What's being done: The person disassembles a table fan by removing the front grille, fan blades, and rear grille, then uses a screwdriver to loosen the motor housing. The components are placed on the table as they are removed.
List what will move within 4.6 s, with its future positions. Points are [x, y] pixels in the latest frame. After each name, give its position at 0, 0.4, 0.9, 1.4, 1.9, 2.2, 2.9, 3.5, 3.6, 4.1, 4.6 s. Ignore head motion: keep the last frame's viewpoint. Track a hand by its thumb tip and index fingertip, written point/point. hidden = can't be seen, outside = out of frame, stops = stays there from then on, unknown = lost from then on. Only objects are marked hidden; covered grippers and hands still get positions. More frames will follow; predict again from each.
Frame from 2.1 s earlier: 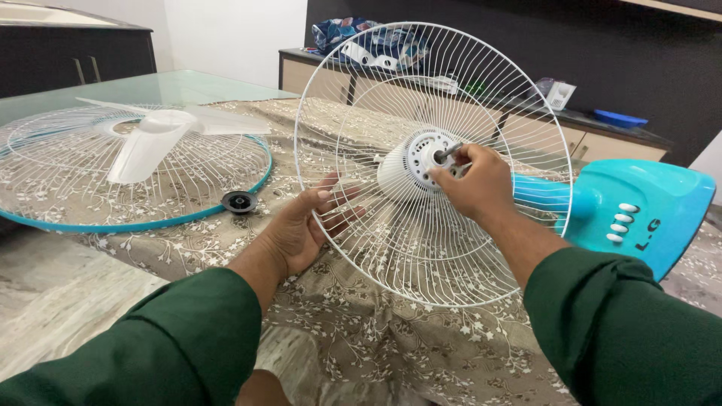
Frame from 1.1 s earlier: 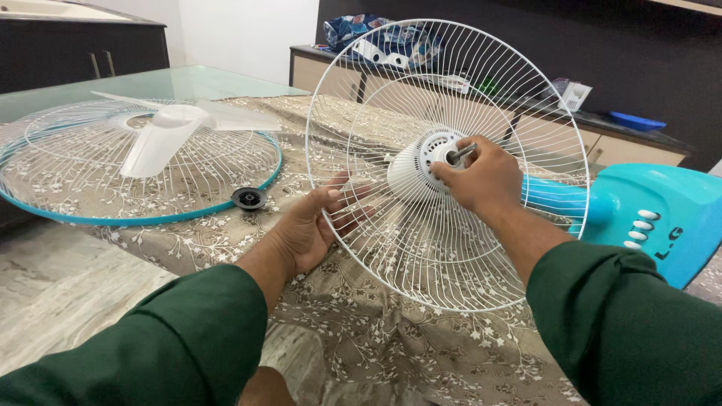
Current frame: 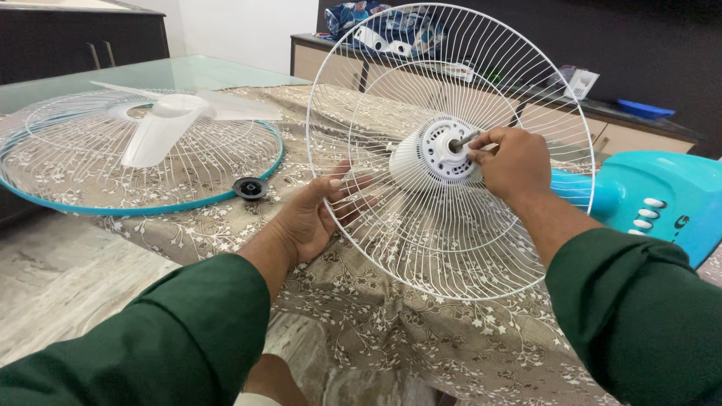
right hand: [472, 157]/[473, 148] [472, 149]/[477, 151] [465, 162]/[460, 132] [438, 163]/[459, 141] [440, 165]/[475, 158] [476, 158]/[463, 136] [445, 167]/[481, 157] [469, 157]/[476, 128] [454, 163]/[482, 139] [454, 169]/[468, 136] [465, 168]/[476, 148]

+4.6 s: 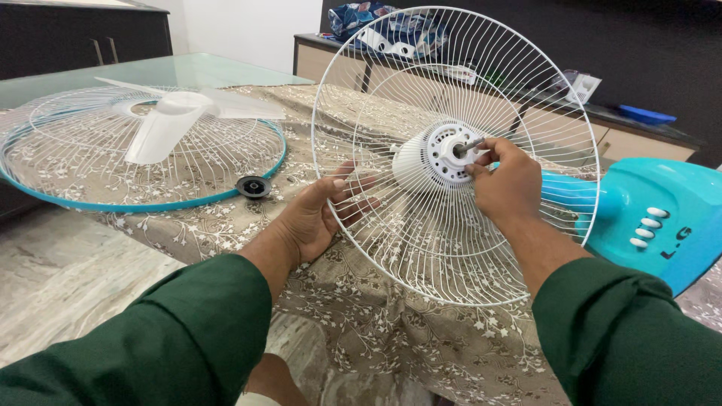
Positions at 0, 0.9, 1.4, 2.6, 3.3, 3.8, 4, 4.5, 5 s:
right hand: [469, 170]/[480, 150] [435, 159]/[462, 140] [452, 181]/[453, 137] [467, 177]/[456, 145] [460, 175]/[457, 141] [447, 173]/[465, 147] [452, 182]/[454, 140] [447, 176]/[464, 154] [459, 176]/[459, 143]

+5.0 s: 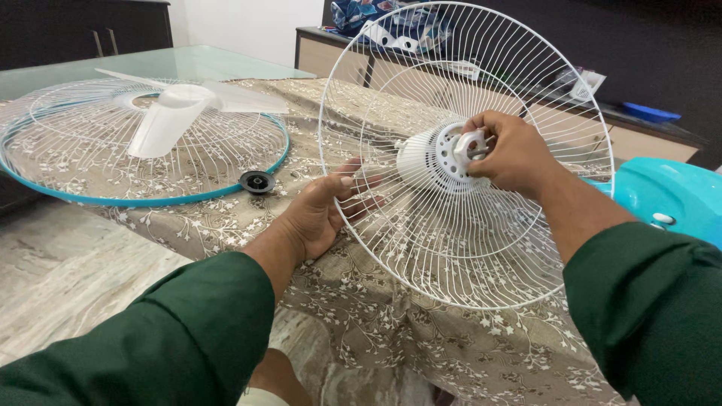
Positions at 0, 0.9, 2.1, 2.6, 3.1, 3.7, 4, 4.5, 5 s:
white plastic lock nut: [470, 150] [473, 156] [476, 156] [480, 157] [503, 167] outside outside [714, 346] [714, 346]
turquoise fan body with white motor: [598, 191] [598, 191] [598, 191] [598, 191] [598, 191] [598, 191] [598, 191] [586, 191] [578, 191]
left hand: [350, 180]/[363, 162] [349, 183]/[364, 162] [341, 165]/[380, 170] [346, 165]/[376, 161] [346, 166]/[375, 164] [343, 174]/[375, 170] stops
right hand: [466, 173]/[466, 139] [459, 168]/[464, 156] [474, 166]/[473, 150] [488, 155]/[479, 149] [513, 160]/[499, 157] outside outside [700, 247]/[674, 264] [628, 249]/[670, 243]

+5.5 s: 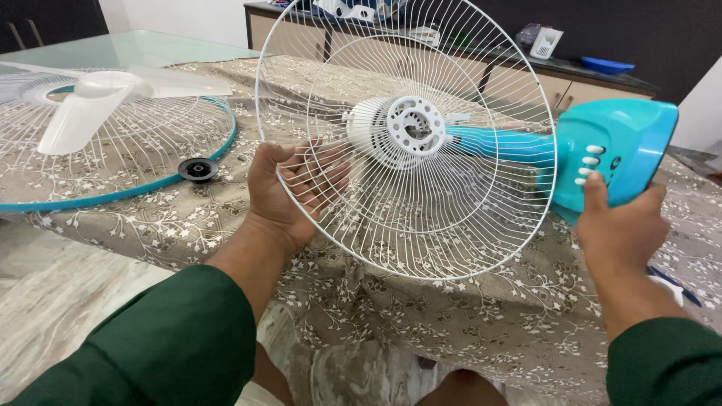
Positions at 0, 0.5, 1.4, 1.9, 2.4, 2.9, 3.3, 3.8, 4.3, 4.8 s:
white wire rear fan grille: [412, 126] [432, 106] [336, 67] [325, 88] stops
turquoise fan body with white motor: [526, 148] [521, 144] [514, 141] [514, 141] [514, 141] [511, 148] [506, 149] stops
yellow screwdriver: hidden hidden [274, 188] [274, 188] [274, 188] [274, 188] [274, 188] [280, 182] [342, 204] [407, 209]
left hand: [286, 145]/[321, 140] [274, 135]/[321, 128] [270, 38]/[295, 57] [315, 86]/[299, 104] [378, 167]/[382, 174] [379, 153]/[393, 152] [347, 167]/[359, 178] [285, 200]/[262, 192] [335, 219]/[331, 228] [350, 177]/[337, 181]
right hand: [591, 178]/[635, 188] [579, 174]/[632, 184] [453, 221]/[467, 197] [444, 224]/[460, 216] [444, 225]/[463, 217] [445, 227]/[463, 221] [447, 228]/[464, 222] [455, 230]/[468, 226] [402, 205]/[396, 216] [410, 189]/[393, 196]

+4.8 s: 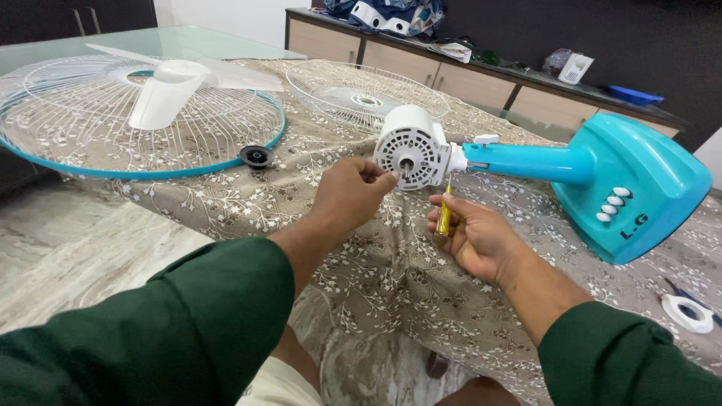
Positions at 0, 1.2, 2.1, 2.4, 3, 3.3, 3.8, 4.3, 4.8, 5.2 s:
yellow screwdriver: [444, 211] [424, 204] stops
left hand: [395, 177]/[379, 180] [414, 186]/[411, 186] [419, 196]/[404, 185] [429, 214]/[409, 170] [432, 231]/[418, 173] [432, 230]/[419, 174] [432, 227]/[420, 176] [430, 227]/[419, 179] [432, 226]/[419, 178] [434, 223]/[406, 172]
right hand: [449, 192]/[431, 199] [424, 190]/[420, 201] [427, 186]/[416, 193] [428, 187]/[411, 192] [429, 185]/[411, 195] [431, 188]/[414, 191] [432, 192]/[418, 194] stops

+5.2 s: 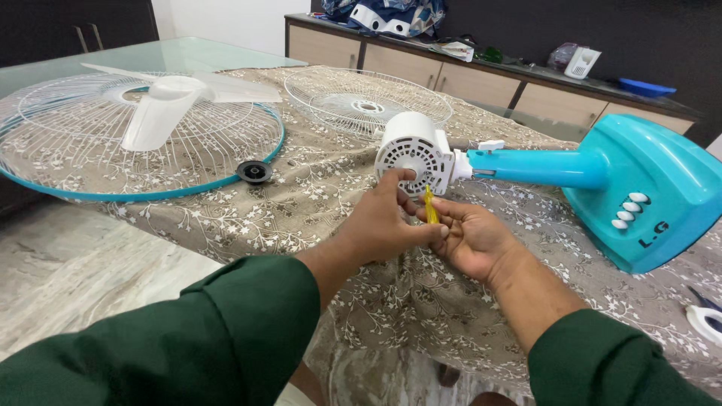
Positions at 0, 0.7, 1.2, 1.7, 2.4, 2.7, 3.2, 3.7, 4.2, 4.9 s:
left hand: [440, 232]/[409, 178] [435, 206]/[408, 234] [436, 212]/[408, 237] [422, 201]/[443, 213] [437, 201]/[439, 227] [413, 202]/[436, 215] [437, 188]/[436, 213] [420, 199]/[436, 210] [426, 210]/[436, 220] [376, 189]/[371, 178]
right hand: [439, 199]/[423, 202] [435, 196]/[419, 203] [437, 199]/[421, 203] [431, 179]/[415, 189] [426, 189]/[422, 202] [441, 189]/[413, 199] [434, 180]/[422, 190] [429, 184]/[417, 198] [435, 185]/[413, 199] [434, 199]/[423, 203]

